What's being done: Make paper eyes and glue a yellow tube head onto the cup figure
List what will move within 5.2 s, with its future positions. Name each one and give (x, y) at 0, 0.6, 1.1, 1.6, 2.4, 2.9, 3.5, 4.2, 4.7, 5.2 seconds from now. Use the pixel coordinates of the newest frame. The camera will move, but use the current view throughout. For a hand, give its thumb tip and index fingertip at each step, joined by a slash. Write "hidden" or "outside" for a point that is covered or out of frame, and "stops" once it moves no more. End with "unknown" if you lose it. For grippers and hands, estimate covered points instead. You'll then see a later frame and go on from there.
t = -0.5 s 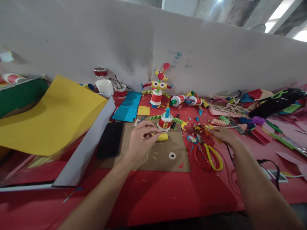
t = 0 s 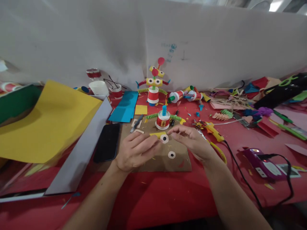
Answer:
yellow paper tube: (158, 136) (158, 137) (158, 133) (160, 131) (162, 129) (163, 129) (161, 130) (159, 131) stops
white paper eye with black pupil: (165, 139) (169, 134) (162, 128) (163, 130) (159, 133) (160, 135) (156, 132) (154, 134) stops
left hand: (156, 144)/(164, 145) (155, 141)/(159, 131) (156, 138)/(159, 128) (158, 135)/(158, 127) (159, 135)/(159, 128) (159, 133)/(160, 128) (155, 130)/(156, 126) (157, 134)/(157, 127) (160, 141)/(157, 121) (157, 133)/(156, 126)
right hand: (170, 134)/(167, 134) (174, 132)/(172, 134) (168, 128)/(167, 129) (168, 131)/(167, 131) (165, 133)/(164, 135) (165, 134)/(165, 135) (168, 130)/(165, 131) (165, 132)/(163, 132) stops

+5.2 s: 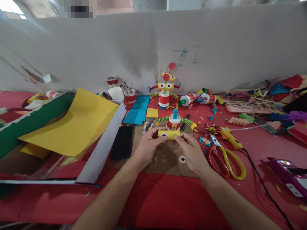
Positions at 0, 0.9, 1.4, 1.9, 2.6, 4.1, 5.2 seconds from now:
yellow hot glue gun: (230, 137) (230, 132) (230, 129) (203, 146) (198, 146) (196, 145) hidden

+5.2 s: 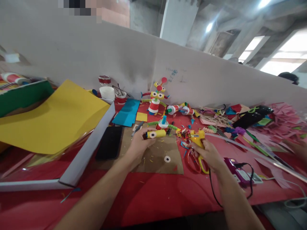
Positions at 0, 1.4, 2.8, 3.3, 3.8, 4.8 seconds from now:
white paper eye with black pupil: (167, 159) (171, 132) (163, 133) (164, 135) (164, 135) (166, 133)
left hand: (156, 140)/(156, 131) (155, 138)/(154, 130) (159, 138)/(156, 131) (161, 139)/(158, 131) (162, 139)/(158, 132) (160, 135)/(158, 125)

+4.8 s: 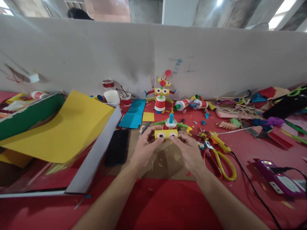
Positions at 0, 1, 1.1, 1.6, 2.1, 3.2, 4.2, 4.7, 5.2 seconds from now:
yellow paper tube: (166, 134) (166, 134) (166, 134) (166, 133) (165, 133) (163, 130) (163, 131) (162, 131) (160, 129)
white paper eye with black pupil: (161, 135) (160, 135) (161, 136) (161, 133) (160, 133) (158, 130) (158, 131) (157, 132) (155, 129)
white paper eye with black pupil: (172, 135) (172, 136) (172, 136) (173, 134) (172, 133) (170, 130) (170, 131) (169, 132) (166, 127)
left hand: (165, 138)/(162, 127) (163, 136)/(164, 135) (163, 136)/(164, 135) (164, 138)/(163, 132) (163, 138)/(163, 133) (159, 135)/(159, 132) (162, 137)/(160, 131) (158, 133)/(158, 133) (159, 136)/(157, 132)
right hand: (172, 137)/(171, 140) (172, 135)/(171, 142) (172, 135)/(172, 143) (175, 133)/(173, 140) (174, 135)/(172, 136) (175, 136)/(173, 132) (174, 134)/(173, 134) (195, 141)/(190, 137) (217, 144)/(215, 142)

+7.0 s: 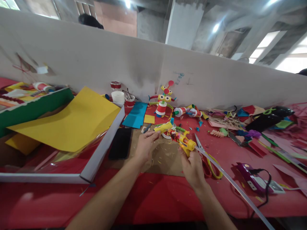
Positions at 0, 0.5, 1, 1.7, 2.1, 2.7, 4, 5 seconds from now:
yellow hot glue gun: (186, 143) (186, 142) (186, 142) (188, 142) (200, 133) (208, 131) stops
yellow paper tube: (164, 128) (164, 128) (164, 128) (164, 129) (160, 126) (158, 123) (177, 112) (176, 117)
white paper eye with black pupil: hidden hidden hidden hidden hidden (154, 124) (173, 110) (172, 116)
white paper eye with black pupil: hidden hidden hidden hidden hidden (161, 119) (182, 112) (181, 118)
left hand: (162, 132)/(162, 135) (162, 132)/(161, 136) (162, 133)/(162, 136) (162, 133)/(162, 135) (159, 130)/(159, 133) (157, 129)/(156, 128) (176, 124)/(169, 113) (175, 122)/(167, 113)
right hand: (180, 147)/(179, 145) (180, 146)/(179, 145) (180, 147)/(179, 147) (182, 147)/(181, 147) (195, 139)/(197, 139) (204, 135)/(207, 137) (181, 114)/(180, 109) (180, 120)/(179, 114)

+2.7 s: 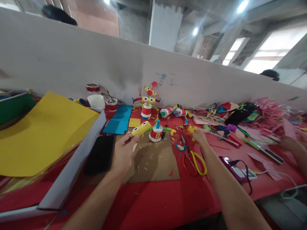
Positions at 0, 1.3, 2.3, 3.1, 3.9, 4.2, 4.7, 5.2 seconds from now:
yellow paper tube: (141, 129) (161, 115) (161, 120) (161, 119) (159, 118) (161, 119) stops
white paper eye with black pupil: (136, 130) (157, 113) (157, 119) (157, 119) (156, 117) (157, 118) stops
white paper eye with black pupil: (144, 124) (166, 115) (165, 120) (165, 120) (164, 118) (165, 119) (165, 120) (165, 122)
left hand: (140, 135)/(140, 134) (161, 127)/(153, 117) (160, 125)/(152, 116) (160, 126)/(151, 115) (152, 131)/(143, 118) (154, 131)/(151, 126) (159, 127)/(157, 127) (159, 126)/(157, 127)
right hand: (190, 134)/(192, 137) (165, 117)/(164, 112) (164, 122)/(163, 117) (165, 122)/(163, 117) (165, 122)/(162, 115) (164, 120)/(164, 117) (164, 121)/(160, 116) (163, 123)/(160, 119)

